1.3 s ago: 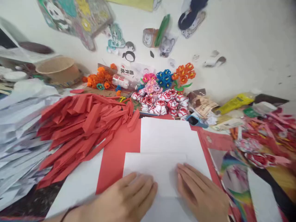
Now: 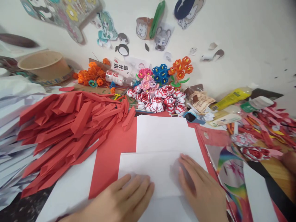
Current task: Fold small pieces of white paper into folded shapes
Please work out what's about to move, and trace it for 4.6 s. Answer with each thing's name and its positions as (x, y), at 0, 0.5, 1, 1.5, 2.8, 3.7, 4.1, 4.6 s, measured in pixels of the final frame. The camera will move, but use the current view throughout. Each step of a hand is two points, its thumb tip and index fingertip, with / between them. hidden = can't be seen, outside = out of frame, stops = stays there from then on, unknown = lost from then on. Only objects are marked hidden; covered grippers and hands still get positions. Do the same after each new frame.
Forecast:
right hand: (182, 169)/(181, 159) (183, 168)/(181, 159) (182, 170)/(180, 158) (181, 172)/(178, 157) (182, 171)/(179, 158) (182, 172)/(179, 158) (182, 171)/(177, 159) (180, 172)/(175, 159)

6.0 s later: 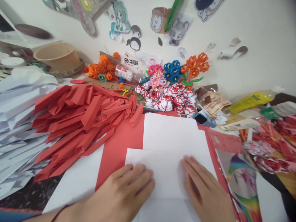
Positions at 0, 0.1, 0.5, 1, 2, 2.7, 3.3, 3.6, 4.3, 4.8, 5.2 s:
left hand: (143, 196)/(158, 184) (143, 195)/(157, 183) (142, 194)/(157, 185) (145, 193)/(157, 184) (131, 176)/(141, 162) (128, 172)/(136, 160) (139, 183)/(137, 160) (139, 191)/(138, 162) (134, 176)/(137, 159) (130, 174)/(138, 162) (129, 176)/(139, 163)
right hand: (189, 175)/(183, 161) (188, 175)/(183, 161) (188, 176)/(183, 161) (187, 176)/(182, 161) (186, 180)/(181, 163) (185, 179)/(181, 162) (185, 179)/(181, 163) (184, 179)/(180, 162) (184, 178)/(181, 161) stops

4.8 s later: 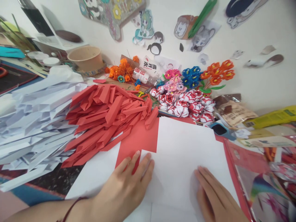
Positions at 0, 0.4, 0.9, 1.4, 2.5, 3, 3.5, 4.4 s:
left hand: (145, 176)/(153, 165) (144, 178)/(154, 166) (144, 177)/(154, 165) (141, 177)/(149, 167) (146, 171)/(146, 163) outside/(183, 218) outside/(154, 204) (161, 179)/(165, 163)
right hand: (202, 191)/(197, 172) (199, 189)/(194, 170) (180, 186)/(173, 167) (174, 181)/(164, 164) (173, 180)/(163, 162) (185, 183)/(165, 162) stops

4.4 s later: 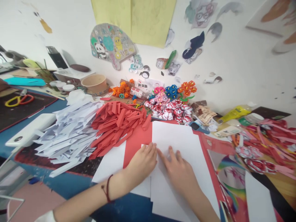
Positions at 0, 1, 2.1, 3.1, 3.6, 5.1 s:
small white paper sheet: (160, 162) (160, 162) (160, 162) (163, 157) (163, 153) (176, 112)
left hand: (156, 160)/(158, 150) (152, 157)/(159, 147) (168, 187)/(170, 167) (166, 163)/(166, 160) (163, 166)/(164, 164) (174, 104)/(178, 105)
right hand: (173, 163)/(159, 149) (170, 174)/(166, 154) (198, 177)/(188, 158) (174, 163)/(168, 158) (172, 164)/(168, 158) (180, 104)/(176, 106)

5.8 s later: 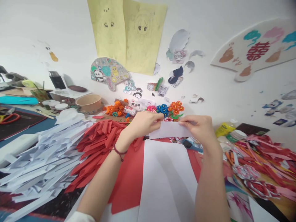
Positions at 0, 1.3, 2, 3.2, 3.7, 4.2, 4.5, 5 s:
small white paper sheet: (169, 129) (169, 134) (161, 139) (161, 142) (161, 141) (159, 137) (157, 137) (155, 135)
left hand: (157, 122)/(158, 124) (158, 121)/(159, 126) (156, 124)/(156, 128) (158, 124)/(160, 127) (158, 121)/(157, 125) (149, 114)/(150, 118) (147, 112)/(149, 116) (142, 110)/(146, 114)
right hand: (181, 122)/(179, 124) (171, 125)/(166, 125) (164, 128)/(162, 131) (164, 129)/(166, 132) stops

